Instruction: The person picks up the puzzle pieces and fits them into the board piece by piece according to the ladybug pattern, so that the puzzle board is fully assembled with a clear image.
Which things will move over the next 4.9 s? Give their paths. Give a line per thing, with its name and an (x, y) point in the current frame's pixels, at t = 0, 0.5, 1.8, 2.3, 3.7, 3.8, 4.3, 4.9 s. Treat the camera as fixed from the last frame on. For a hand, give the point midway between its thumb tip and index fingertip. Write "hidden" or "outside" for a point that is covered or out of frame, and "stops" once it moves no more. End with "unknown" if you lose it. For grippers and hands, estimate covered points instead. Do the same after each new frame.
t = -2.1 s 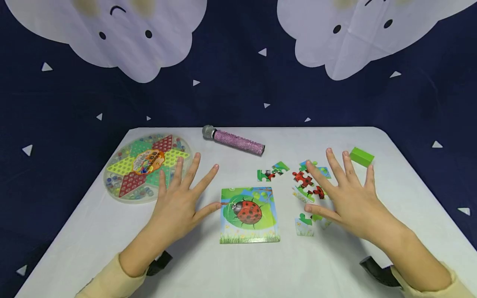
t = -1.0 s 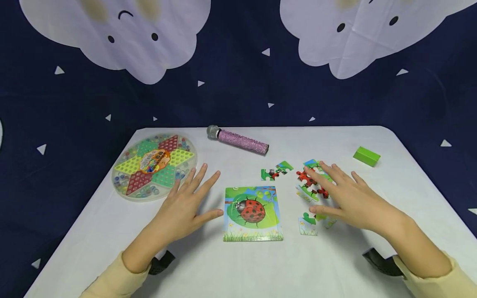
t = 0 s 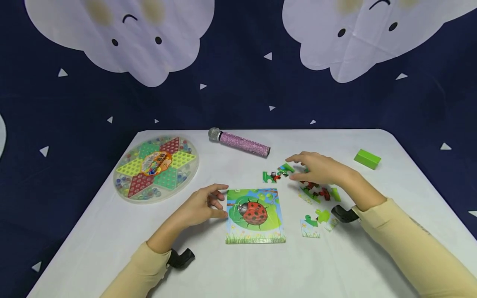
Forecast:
green corner puzzle piece: (285, 170) (285, 170) (285, 170) (286, 172) (289, 172) (288, 172) (287, 172) (275, 176)
right hand: (289, 170) (289, 170) (287, 170) (288, 172) (288, 173) (288, 173) (288, 172) (277, 177)

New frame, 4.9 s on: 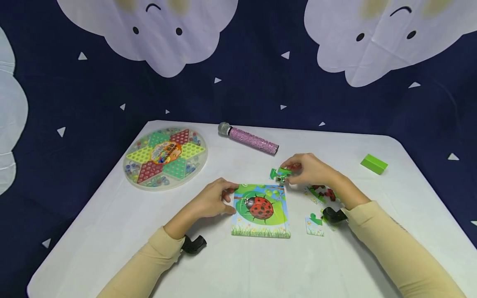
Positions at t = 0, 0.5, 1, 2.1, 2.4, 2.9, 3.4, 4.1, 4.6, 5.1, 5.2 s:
green corner puzzle piece: (283, 175) (264, 187) (254, 195) (243, 193) stops
right hand: (285, 175) (267, 186) (257, 194) (246, 198) (245, 197) (246, 198) (246, 197) (286, 168) (316, 165) (320, 168) (319, 168)

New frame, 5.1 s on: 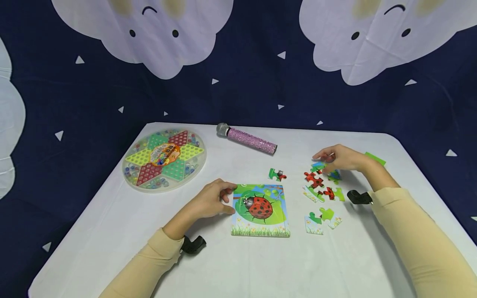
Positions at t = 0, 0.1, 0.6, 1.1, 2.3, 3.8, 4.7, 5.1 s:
blue, green and red edge puzzle piece: (318, 167) (318, 167) (318, 166) (317, 166) (312, 160) (311, 159) (310, 160) (302, 162)
right hand: (318, 167) (318, 167) (318, 167) (317, 166) (313, 160) (317, 162) (313, 163) (305, 165)

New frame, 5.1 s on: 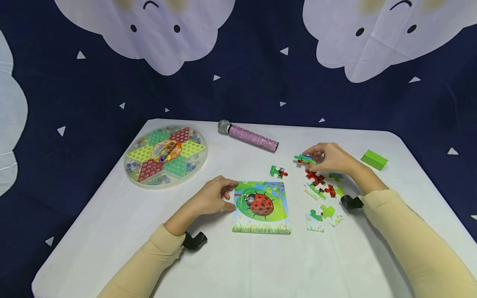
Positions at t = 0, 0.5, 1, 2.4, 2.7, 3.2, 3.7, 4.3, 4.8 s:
blue, green and red edge puzzle piece: (304, 160) (288, 169) (273, 185) (260, 188) stops
right hand: (307, 163) (293, 170) (277, 185) (261, 194) (261, 194) (265, 191) (291, 179) (322, 167) (332, 168)

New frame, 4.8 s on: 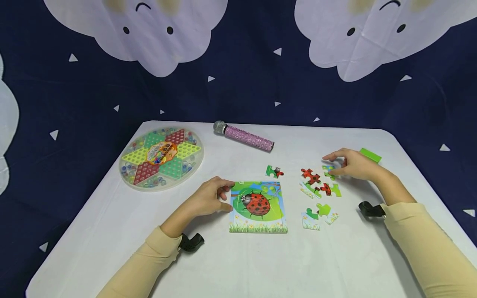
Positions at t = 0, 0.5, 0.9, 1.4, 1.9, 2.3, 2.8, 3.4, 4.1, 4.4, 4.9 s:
blue corner puzzle piece with leaves: (329, 171) (329, 171) (330, 171) (330, 172) (330, 172) (330, 173) (332, 174) (325, 170) (307, 175) (296, 178) (280, 188)
right hand: (327, 167) (328, 170) (329, 171) (331, 173) (332, 173) (331, 174) (332, 175) (327, 171) (309, 175) (299, 180) (283, 189)

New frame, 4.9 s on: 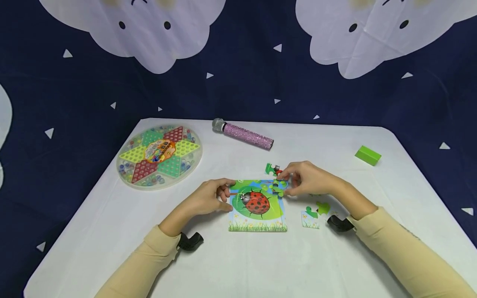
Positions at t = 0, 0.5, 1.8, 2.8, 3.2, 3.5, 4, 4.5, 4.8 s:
right hand: (283, 188) (274, 192) (271, 193) (267, 192) (265, 193) (265, 193) (277, 168) (275, 171) (274, 171)

